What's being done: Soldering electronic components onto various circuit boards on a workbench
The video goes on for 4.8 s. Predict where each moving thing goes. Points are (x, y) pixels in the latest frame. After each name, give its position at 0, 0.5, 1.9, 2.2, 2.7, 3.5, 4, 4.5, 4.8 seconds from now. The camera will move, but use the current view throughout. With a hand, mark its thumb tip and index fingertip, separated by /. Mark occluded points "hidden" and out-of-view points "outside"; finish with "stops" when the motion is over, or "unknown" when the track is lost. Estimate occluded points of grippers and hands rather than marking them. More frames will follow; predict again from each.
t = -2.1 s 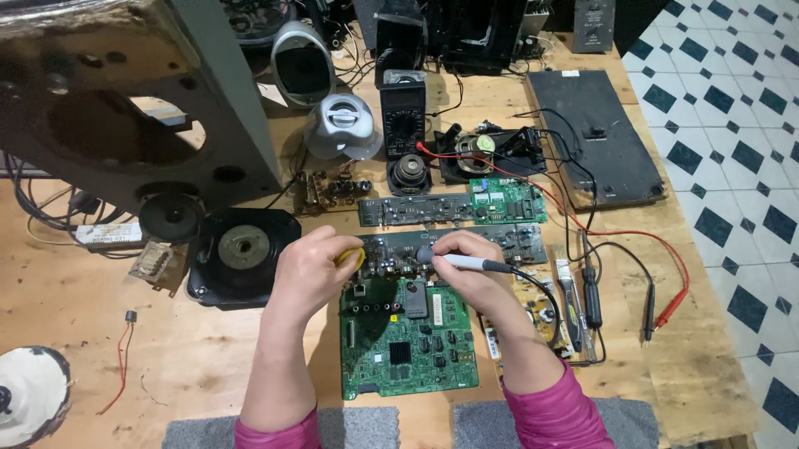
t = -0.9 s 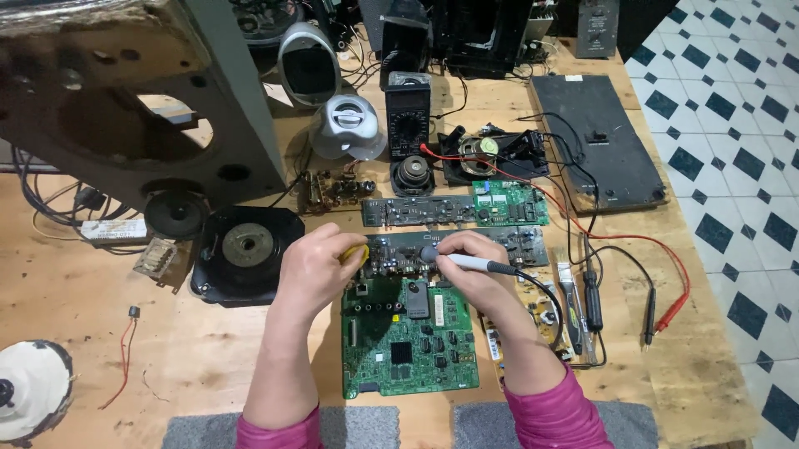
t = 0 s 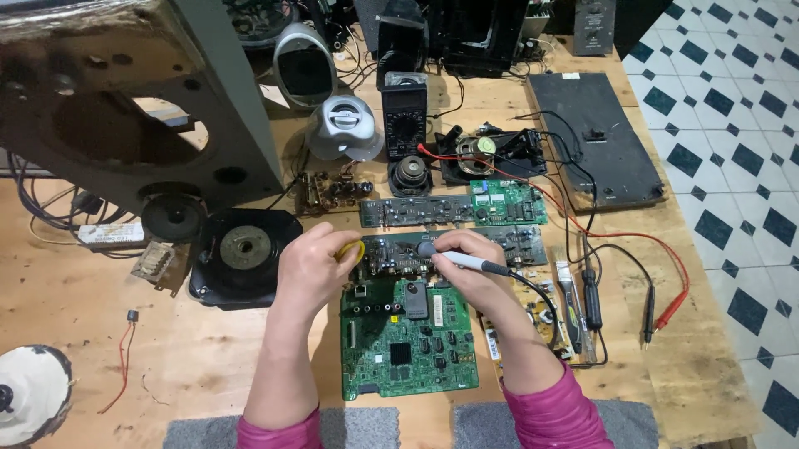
white and gray soldering iron: (464, 259) (465, 265) (469, 264) (470, 263) (466, 265) (472, 262) (481, 260) stops
left hand: (355, 250)/(358, 240) (357, 252)/(360, 244) (361, 253)/(365, 246) (357, 251)/(362, 243) (358, 252)/(363, 243) (366, 252)/(371, 245) stops
right hand: (435, 255)/(435, 250) (436, 259)/(434, 257) (440, 257)/(438, 254) (441, 258)/(438, 255) (438, 259)/(433, 257) (441, 257)/(440, 254) (452, 254)/(448, 251) stops

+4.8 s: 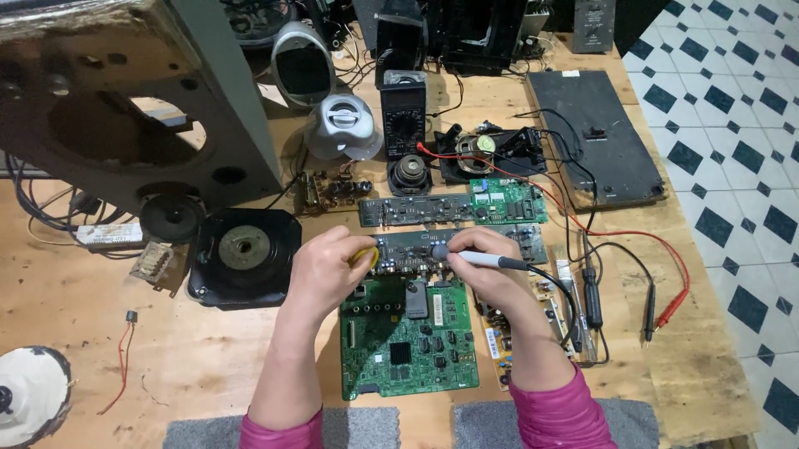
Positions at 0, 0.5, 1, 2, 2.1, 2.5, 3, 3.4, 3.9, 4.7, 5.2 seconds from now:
small yellow solder spool: (366, 257) (367, 257) (370, 256) (373, 257) (374, 261) (373, 260) (379, 261) (376, 258) (379, 258) (386, 260) (390, 260)
left hand: (369, 253)/(374, 245) (371, 254)/(376, 246) (374, 253)/(378, 246) (379, 254)/(382, 249) (380, 256)/(382, 250) (381, 255)/(385, 250) (387, 257)/(389, 254) (381, 253)/(385, 249) (384, 256)/(386, 249) (392, 257)/(394, 255) (394, 259)/(397, 258)

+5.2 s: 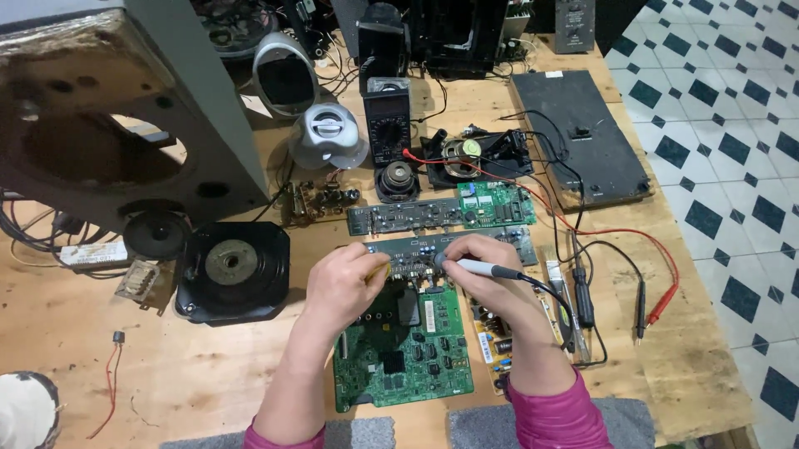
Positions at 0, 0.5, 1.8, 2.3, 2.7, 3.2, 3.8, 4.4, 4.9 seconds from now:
small yellow solder spool: (380, 268) (378, 271) (370, 273) (365, 272) (345, 273) stops
left hand: (383, 267)/(386, 265) (383, 269)/(386, 266) (377, 269)/(381, 265) (370, 267)/(374, 265) (348, 272)/(354, 268) (351, 269)/(357, 264) stops

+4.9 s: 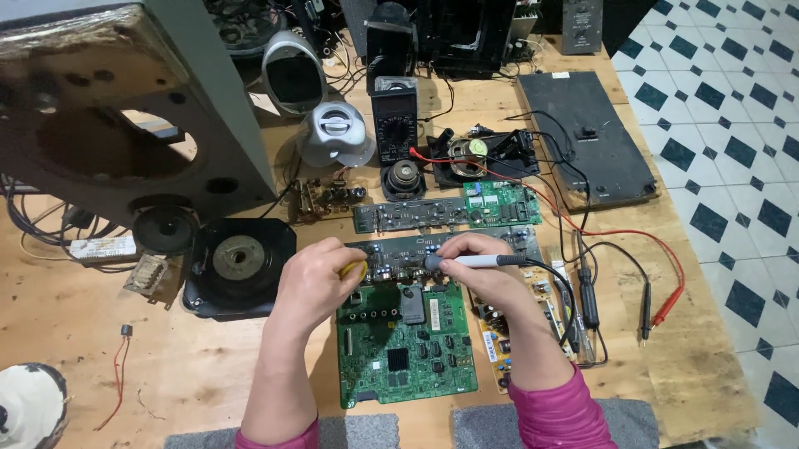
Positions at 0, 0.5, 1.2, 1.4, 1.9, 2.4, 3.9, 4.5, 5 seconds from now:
white and gray soldering iron: (477, 261) (483, 259) (481, 259) (486, 258) (481, 258) (484, 259) (489, 258) stops
small yellow solder spool: (356, 268) (358, 268) (361, 271) (358, 267) (361, 269) (362, 269) (371, 269) (374, 268) (377, 269)
left hand: (358, 264)/(364, 259) (362, 266)/(367, 261) (365, 269)/(370, 262) (362, 265)/(368, 258) (365, 265)/(370, 259) (367, 266)/(371, 261) (375, 267)/(380, 263) (380, 266)/(384, 263) (384, 268)/(387, 265)
right hand: (440, 264)/(444, 261) (444, 262)/(450, 261) (444, 262)/(448, 262) (449, 260)/(454, 259) (446, 262)/(450, 260) (448, 261)/(452, 261) (454, 261)/(457, 260) stops

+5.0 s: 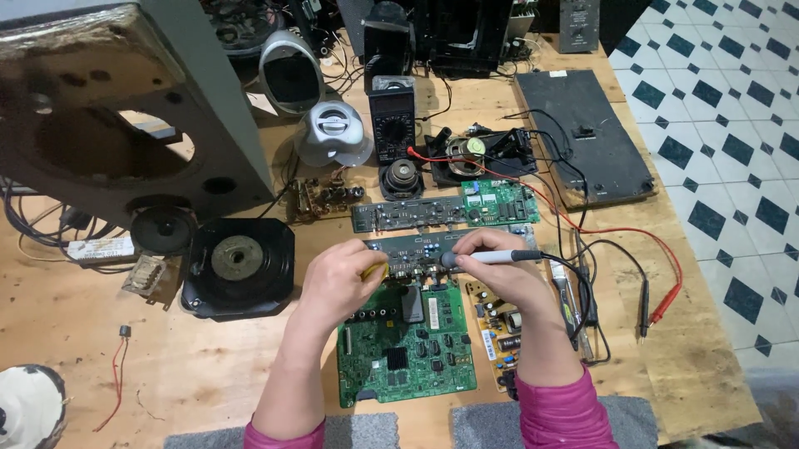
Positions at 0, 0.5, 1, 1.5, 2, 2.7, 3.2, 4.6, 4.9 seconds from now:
left hand: (382, 267)/(385, 263) (386, 267)/(389, 265) (386, 265)/(389, 264) (389, 267)/(393, 264) (390, 267)/(394, 264) (390, 267)/(396, 266) (394, 265)/(397, 263) (412, 264)/(415, 261) (412, 263)/(415, 261)
right hand: (456, 257)/(459, 257) (463, 257)/(466, 258) (464, 258)/(466, 259) (465, 259)/(465, 260) (459, 259)/(460, 259) (441, 252)/(450, 267) (441, 253)/(450, 266) (462, 244)/(469, 255) (460, 244)/(466, 256)

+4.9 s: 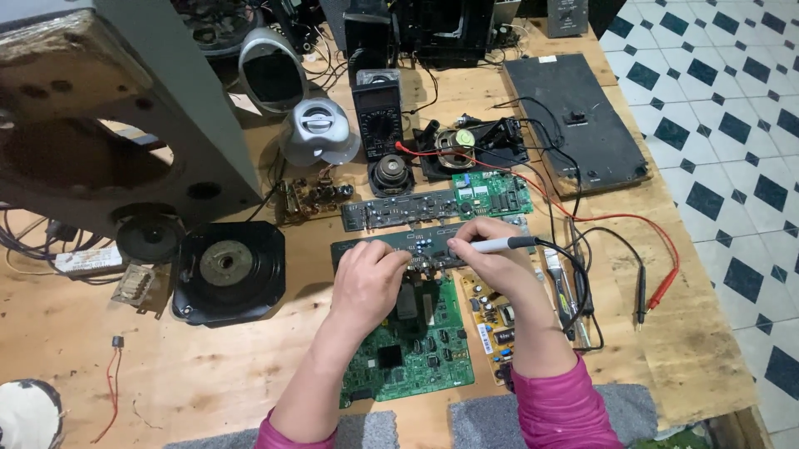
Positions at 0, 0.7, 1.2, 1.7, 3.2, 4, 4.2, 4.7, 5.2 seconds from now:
white and gray soldering iron: (489, 246) (491, 247) (488, 250) (487, 250) (527, 248) (522, 231) (520, 231) (529, 231) (532, 233)
small yellow solder spool: hidden hidden hidden hidden (402, 254) (415, 252) stops
left hand: (404, 262)/(406, 259) (402, 262)/(405, 259) (404, 265)/(407, 262) (403, 261)/(410, 261) (410, 249)/(414, 246) (419, 252)/(423, 242) stops
right hand: (451, 241)/(457, 252) (454, 247)/(460, 257) (450, 249)/(459, 261) (449, 249)/(457, 261) (477, 244)/(487, 254) (482, 223)/(488, 231) (480, 223)/(486, 231) (486, 219)/(490, 228) (490, 220)/(495, 229)

